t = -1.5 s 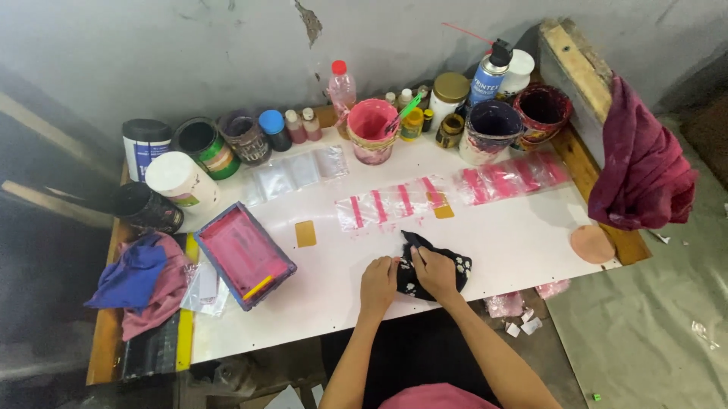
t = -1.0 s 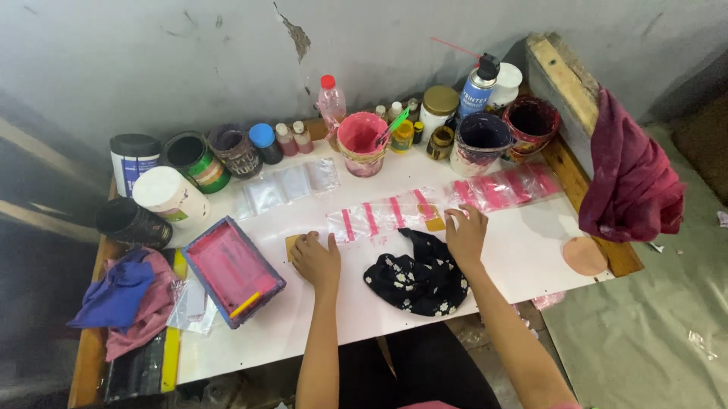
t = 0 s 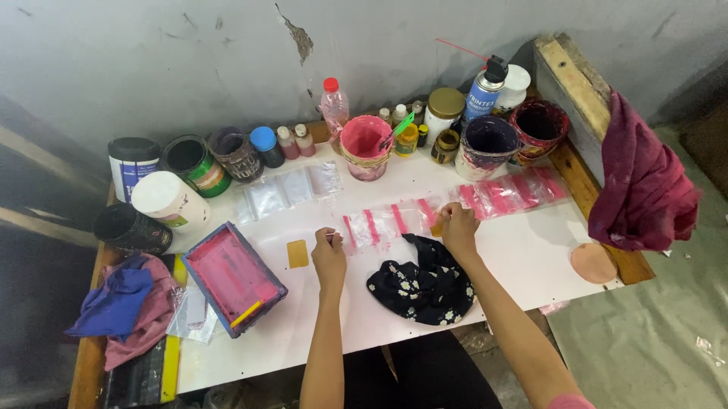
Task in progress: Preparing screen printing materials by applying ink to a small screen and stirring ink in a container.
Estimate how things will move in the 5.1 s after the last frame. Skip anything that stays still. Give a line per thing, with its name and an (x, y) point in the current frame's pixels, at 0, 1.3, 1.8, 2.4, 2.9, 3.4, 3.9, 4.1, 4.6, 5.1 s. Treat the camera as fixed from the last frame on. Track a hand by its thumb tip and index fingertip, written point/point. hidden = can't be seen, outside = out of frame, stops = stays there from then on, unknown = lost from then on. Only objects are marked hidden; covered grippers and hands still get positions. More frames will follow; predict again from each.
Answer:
black floral cloth: (422, 286) (422, 286) (422, 286) (422, 286) (424, 286) (413, 248) (415, 261) (416, 259) (375, 275) (377, 266)
clear plastic strip with pink stripes: (389, 223) (518, 188) (511, 191) stops
left hand: (336, 236)/(333, 234) (460, 207)/(460, 187) (465, 211)/(464, 188) (462, 213)/(458, 193) (443, 286)/(433, 272) (401, 280)/(396, 260) (404, 288)/(402, 281) (404, 288)/(400, 273) (378, 277)/(387, 284) (371, 276)/(381, 284)
right hand: (443, 213)/(446, 212) (580, 192)/(579, 165) (566, 180)/(567, 162) (554, 190)/(554, 175) (468, 256)/(463, 240) (413, 219)/(420, 200) (402, 233)/(409, 210) (411, 208)/(422, 191) (344, 250)/(338, 231) (353, 235)/(354, 217)

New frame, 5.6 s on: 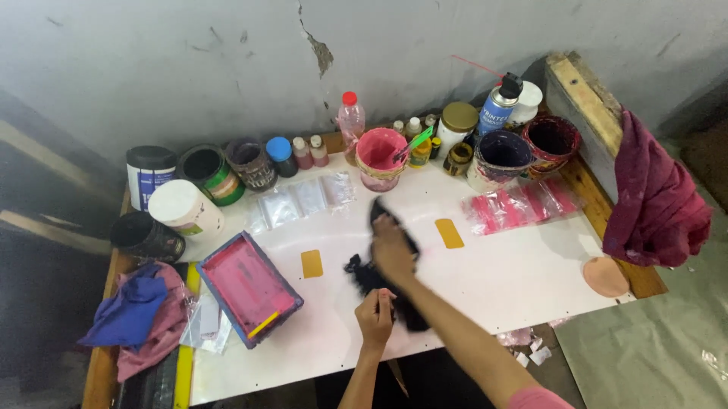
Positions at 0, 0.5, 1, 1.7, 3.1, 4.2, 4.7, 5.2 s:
black floral cloth: (384, 268) (421, 291) (394, 302) (420, 301) (412, 284) (353, 272) (397, 267) (393, 277)
left hand: (382, 292)/(393, 299) (409, 298)/(408, 307) (401, 301)/(403, 310) (399, 297)/(402, 297) (416, 302)/(408, 299) (376, 289)/(377, 283) (400, 303)/(394, 291) (406, 392)/(396, 407)
right hand: (376, 240)/(377, 218) (429, 255)/(431, 236) (408, 280)/(389, 264) (422, 258)/(419, 241) (402, 238)/(396, 222) (314, 261)/(301, 246) (410, 249)/(405, 236) (391, 386)/(393, 392)

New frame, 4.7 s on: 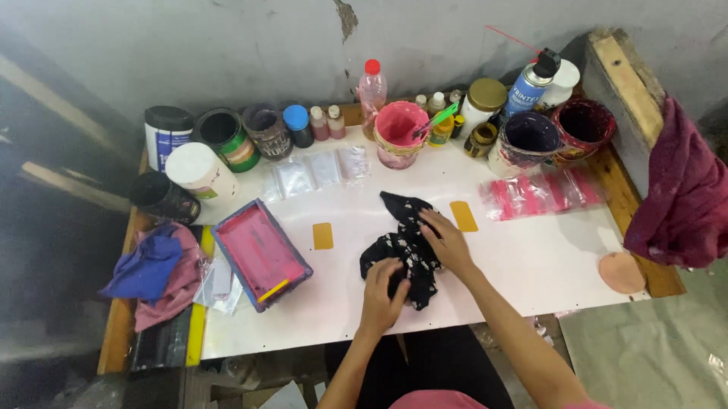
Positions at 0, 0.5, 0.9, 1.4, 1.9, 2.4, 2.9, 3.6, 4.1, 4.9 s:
black floral cloth: (406, 250) (402, 259) (402, 259) (406, 261) (403, 251) (365, 227) (419, 220) (425, 233) (379, 266) (441, 258)
left hand: (406, 286)/(401, 274) (405, 371)/(394, 384) (428, 382)/(424, 391) (408, 278)/(409, 275) (376, 254)/(381, 248) (358, 243)/(346, 227) (411, 228)/(402, 206) (421, 239)/(410, 217) (372, 283)/(359, 262) (403, 251)/(385, 235)
right hand: (420, 232)/(416, 220) (391, 363)/(392, 368) (399, 369)/(398, 375) (413, 379)/(411, 384) (410, 294)/(410, 288) (364, 240)/(359, 222) (418, 224)/(422, 201) (424, 241)/(425, 216) (376, 279)/(373, 255) (446, 249)/(469, 231)

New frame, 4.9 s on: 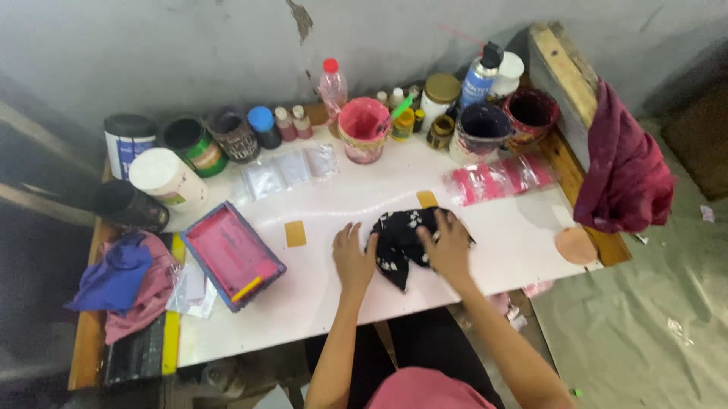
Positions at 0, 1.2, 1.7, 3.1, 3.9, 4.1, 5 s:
black floral cloth: (414, 241) (350, 229) (326, 226) (395, 191) (418, 250) (479, 259) (467, 251)
left hand: (377, 237)/(359, 223) (327, 222)/(316, 212) (316, 221)/(298, 213) (325, 221)/(312, 211) (332, 224)/(316, 214) (348, 236)/(324, 221) (342, 243)/(329, 231)
right hand: (417, 232)/(438, 213) (339, 221)/(335, 202) (316, 233)/(302, 213) (389, 183)/(392, 159) (410, 239)/(411, 212) (465, 250)/(478, 222) (470, 246)/(471, 226)

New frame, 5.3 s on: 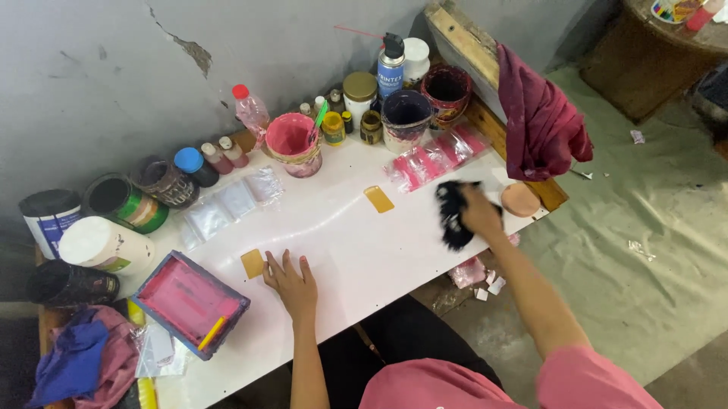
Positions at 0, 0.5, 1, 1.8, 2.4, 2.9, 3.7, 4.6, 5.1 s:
black floral cloth: (465, 214) (362, 268) (320, 222) (272, 269) (347, 221) (354, 281) (324, 321) (433, 245) (324, 245)
left hand: (301, 259)/(287, 252) (311, 260)/(286, 248) (297, 262)/(291, 249) (277, 269)/(264, 258) (283, 267)/(271, 257) (273, 274)/(269, 265) (309, 287)/(306, 276) (315, 278)/(303, 268) (316, 283)/(294, 267)
right hand: (459, 208)/(456, 190) (344, 273)/(346, 253) (304, 225)/(308, 209) (265, 285)/(251, 274) (332, 222)/(334, 209) (348, 296)/(347, 278) (317, 334)/(306, 312) (419, 243)/(417, 223) (302, 247)/(307, 230)

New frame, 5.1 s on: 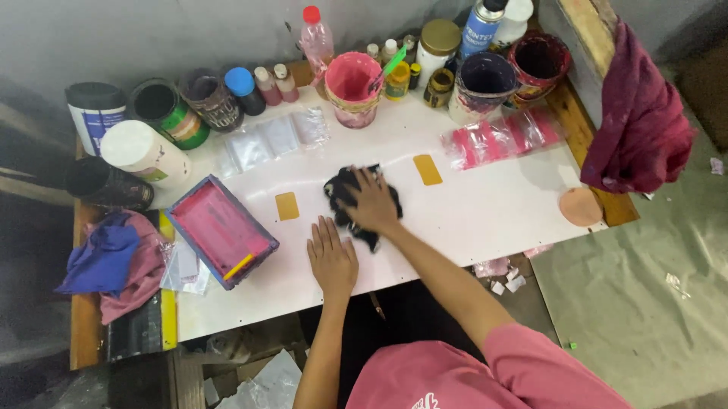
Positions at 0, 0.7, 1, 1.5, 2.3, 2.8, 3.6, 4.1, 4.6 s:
black floral cloth: (362, 204) (406, 151) (396, 180) (357, 210) (367, 241) (367, 244) (410, 239) (516, 206) (495, 210)
left hand: (347, 242)/(329, 220) (354, 237)/(329, 218) (353, 236)/(327, 214) (343, 243)/(322, 216) (339, 252)/(325, 226) (334, 248)/(324, 225) (342, 243)/(329, 225) (344, 243)/(331, 224) (361, 209)/(342, 192)
right hand: (340, 202)/(347, 186) (396, 146)/(400, 128) (387, 170)/(391, 149) (346, 213)/(347, 196) (359, 242)/(344, 223) (346, 251)/(349, 227) (398, 244)/(401, 220) (500, 203)/(516, 174) (485, 209)/(487, 178)

